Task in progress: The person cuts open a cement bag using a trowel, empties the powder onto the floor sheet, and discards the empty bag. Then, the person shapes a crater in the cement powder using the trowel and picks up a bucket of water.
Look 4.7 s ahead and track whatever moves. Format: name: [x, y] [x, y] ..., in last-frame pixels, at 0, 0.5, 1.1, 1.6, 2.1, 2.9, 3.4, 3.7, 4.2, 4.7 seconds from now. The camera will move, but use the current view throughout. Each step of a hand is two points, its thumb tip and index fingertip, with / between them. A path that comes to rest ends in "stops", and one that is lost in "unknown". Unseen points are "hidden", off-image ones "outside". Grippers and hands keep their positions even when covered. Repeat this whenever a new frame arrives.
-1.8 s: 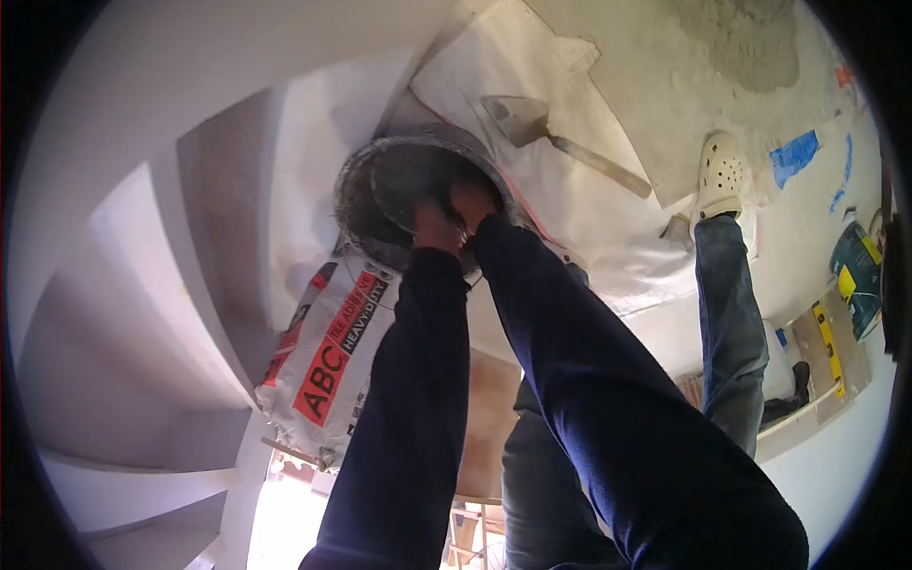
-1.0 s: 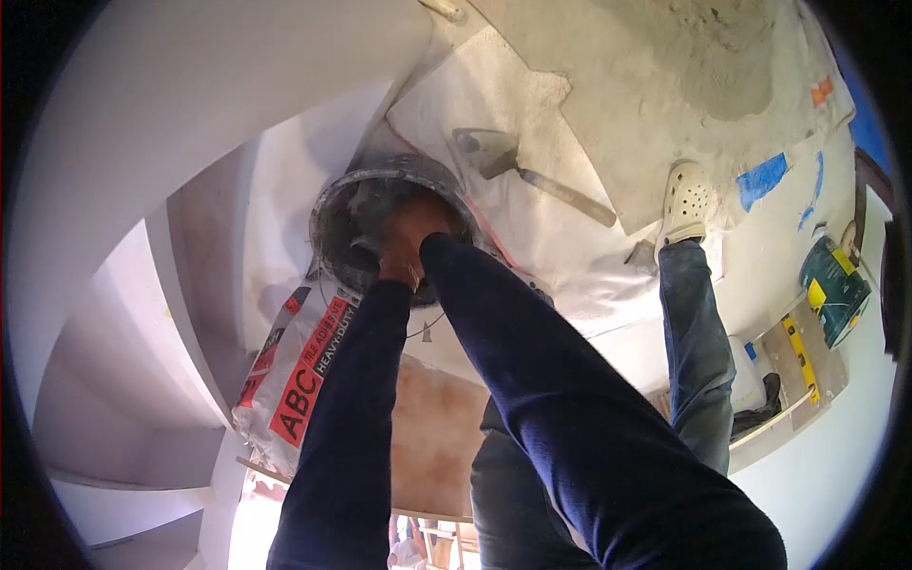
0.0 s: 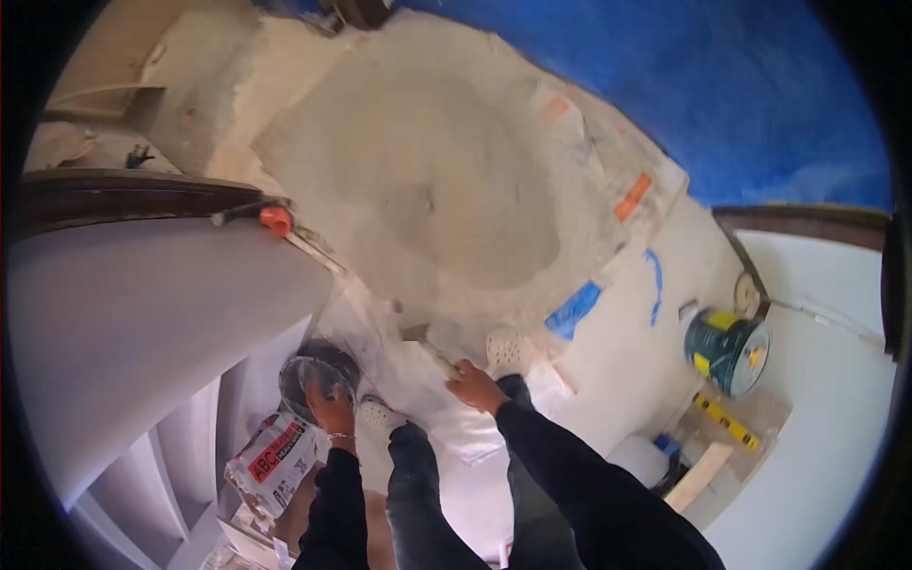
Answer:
metal trowel with wooden handle: [437, 358] [545, 266] [487, 201] [513, 138] [460, 159] [418, 187] [391, 174] [379, 169] [388, 153] [418, 177]
left hand: [338, 387]/[317, 378] [437, 338]/[412, 323] [455, 312]/[442, 303] [551, 285]/[538, 287] [545, 281]/[537, 281] [510, 283]/[506, 283] [498, 284]/[495, 285] [491, 283]/[489, 285] [500, 280]/[497, 282] [513, 277]/[509, 279]
right hand: [450, 384]/[457, 371] [550, 312]/[556, 290] [499, 243]/[514, 231] [546, 162]/[545, 157] [469, 188]/[475, 185] [398, 184]/[400, 185] [372, 174]/[374, 175] [361, 170]/[363, 169] [392, 175]/[396, 175] [433, 192]/[437, 177]

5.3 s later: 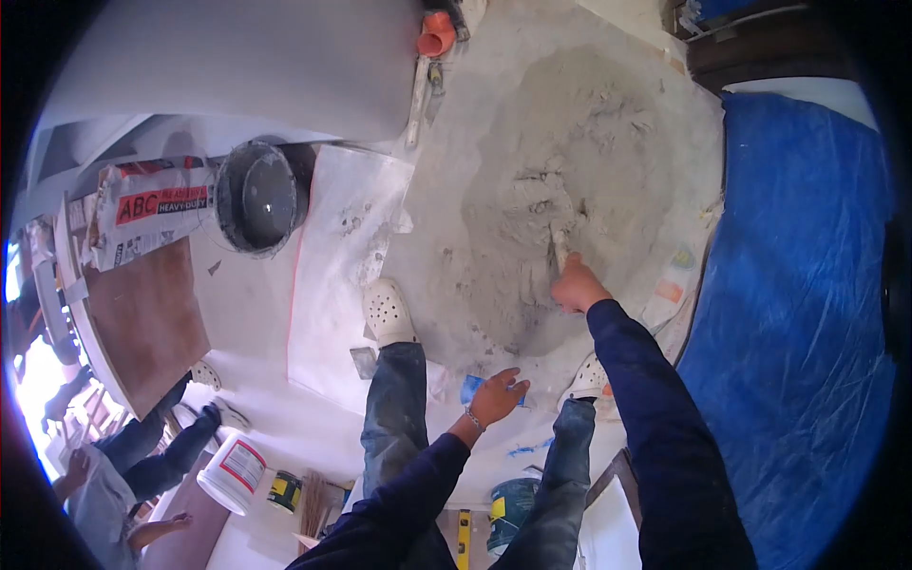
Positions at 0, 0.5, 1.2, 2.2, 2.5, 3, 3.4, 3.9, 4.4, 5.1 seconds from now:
metal trowel with wooden handle: [559, 239] [531, 269] [593, 291] [559, 331] [544, 316] [495, 313] [543, 311] [567, 217] [600, 173] [612, 142]
left hand: [527, 385]/[517, 372] [520, 388]/[510, 374] [519, 392]/[510, 377] [518, 426]/[512, 413] [496, 406]/[490, 396] [443, 361]/[427, 346] unknown
right hand: [561, 288]/[572, 266] [539, 324]/[551, 300] [635, 340]/[620, 305] [565, 381]/[574, 358] [524, 368]/[534, 352] [486, 361]/[501, 341] [559, 357]/[568, 332] [604, 237]/[615, 229] [629, 189]/[639, 183] [635, 165]/[648, 168]

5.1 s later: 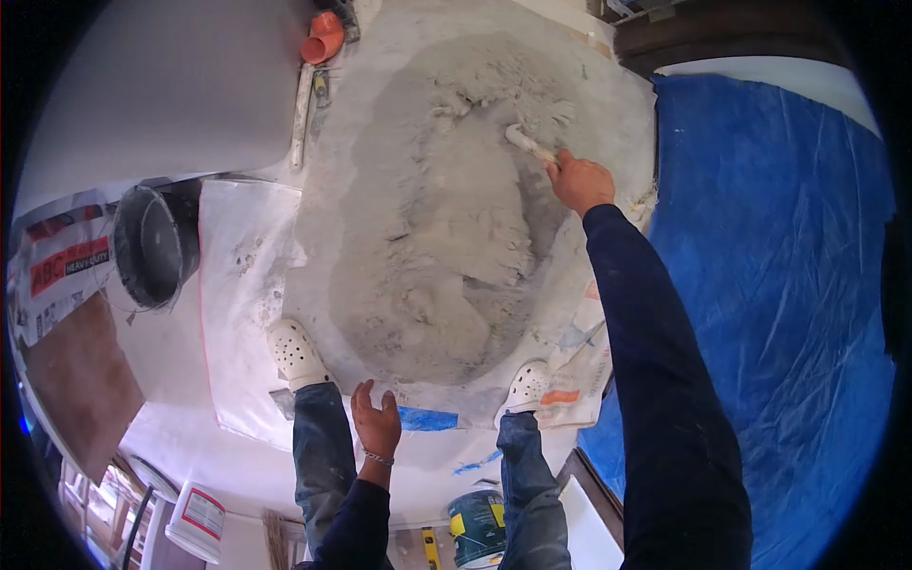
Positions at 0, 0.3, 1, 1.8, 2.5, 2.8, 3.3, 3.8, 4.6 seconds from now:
metal trowel with wooden handle: [522, 141] [535, 137] [567, 153] [553, 191] [561, 262] [548, 291] [579, 217] [555, 274] [518, 322]
left hand: [389, 397]/[371, 383] [387, 396]/[370, 384] [387, 397]/[369, 384] [385, 396]/[368, 384] [381, 397]/[364, 382] [383, 396]/[364, 381] [392, 400]/[374, 387] [386, 406]/[368, 391] [371, 405]/[351, 395]
right hand: [550, 166]/[566, 167] [558, 164]/[574, 168] [572, 172]/[574, 199] [555, 218]/[560, 228] [568, 245]/[562, 268] [551, 272]/[546, 299] [596, 258]/[608, 262] [573, 326]/[577, 313] [533, 368]/[539, 351]

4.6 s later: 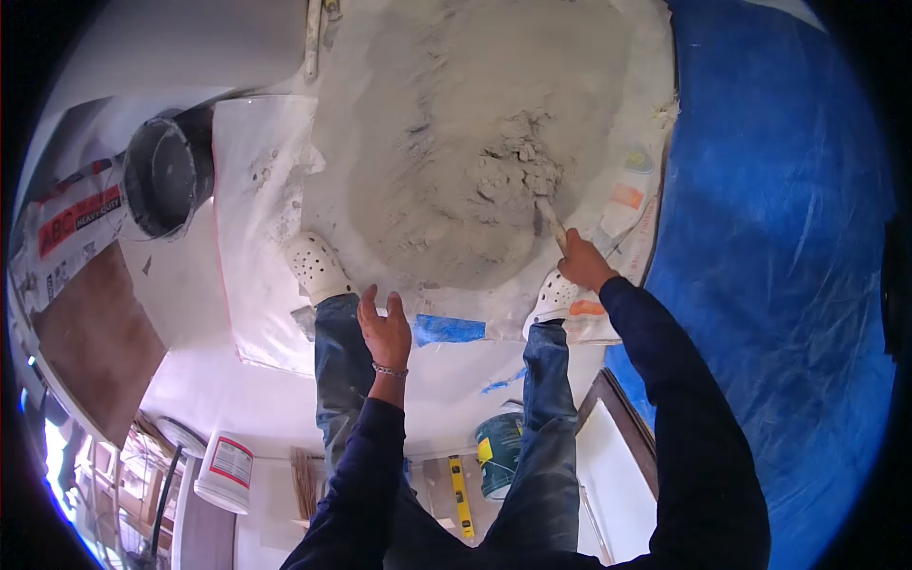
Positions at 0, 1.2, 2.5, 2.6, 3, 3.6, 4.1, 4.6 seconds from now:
metal trowel with wooden handle: [546, 211] [400, 274] [475, 165] [479, 145] [508, 71] [517, 8] [568, 26] [590, 34]
left hand: [394, 297]/[373, 289] [281, 302]/[286, 293] [330, 295]/[331, 287] [334, 297]/[334, 288] [347, 298]/[346, 289] [363, 283]/[358, 279] [360, 279]/[357, 275] [355, 278]/[353, 274]
right hand: [564, 259]/[570, 242] [378, 280]/[390, 276] [521, 187]/[530, 170] [525, 167]/[535, 152] [546, 91]/[561, 84] [548, 30]/[564, 30] [584, 48]/[599, 56] [610, 53]/[614, 55]

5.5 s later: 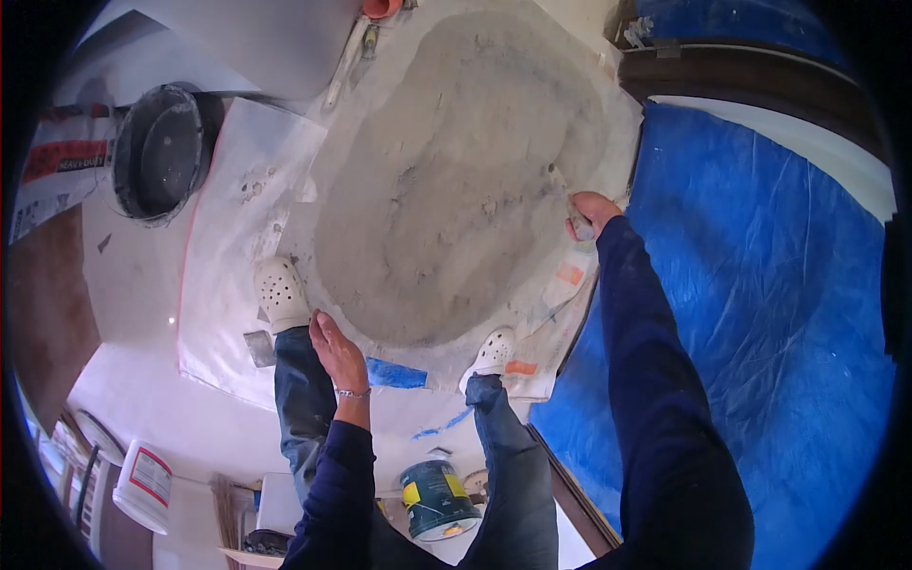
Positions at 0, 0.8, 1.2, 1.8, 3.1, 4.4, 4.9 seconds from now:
metal trowel with wooden handle: [570, 208] [523, 285] [482, 322] [421, 324] [494, 151] [436, 249] [425, 275]
left hand: [322, 317]/[318, 311] [314, 305]/[312, 300] [319, 304]/[313, 298] [302, 305]/[301, 300] [297, 316]/[296, 307] [300, 333]/[302, 323] [300, 332]/[300, 325]
right hand: [571, 197]/[571, 201] [527, 275]/[522, 284] [491, 319]/[484, 332] [434, 345]/[415, 345] [510, 181]/[490, 186] [469, 263]/[467, 283] [453, 281]/[463, 297]

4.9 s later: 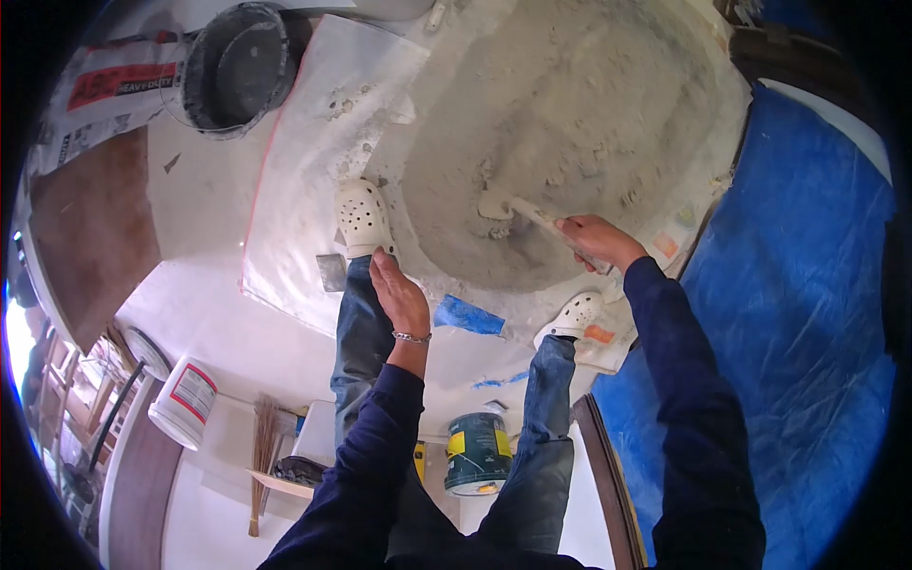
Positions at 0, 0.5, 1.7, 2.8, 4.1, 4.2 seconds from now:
metal trowel with wooden handle: [530, 212] [567, 249] [693, 141] [703, 98] [574, 105] [566, 112]
left hand: [382, 255]/[383, 249] [379, 252]/[382, 244] [399, 235]/[396, 232] [394, 238]/[395, 233] [395, 248]/[399, 240] [396, 248]/[398, 240]
right hand: [561, 224]/[567, 244] [584, 253]/[594, 257] [721, 135]/[722, 136] [709, 120]/[697, 122] [594, 139]/[567, 146] [586, 150]/[560, 158]

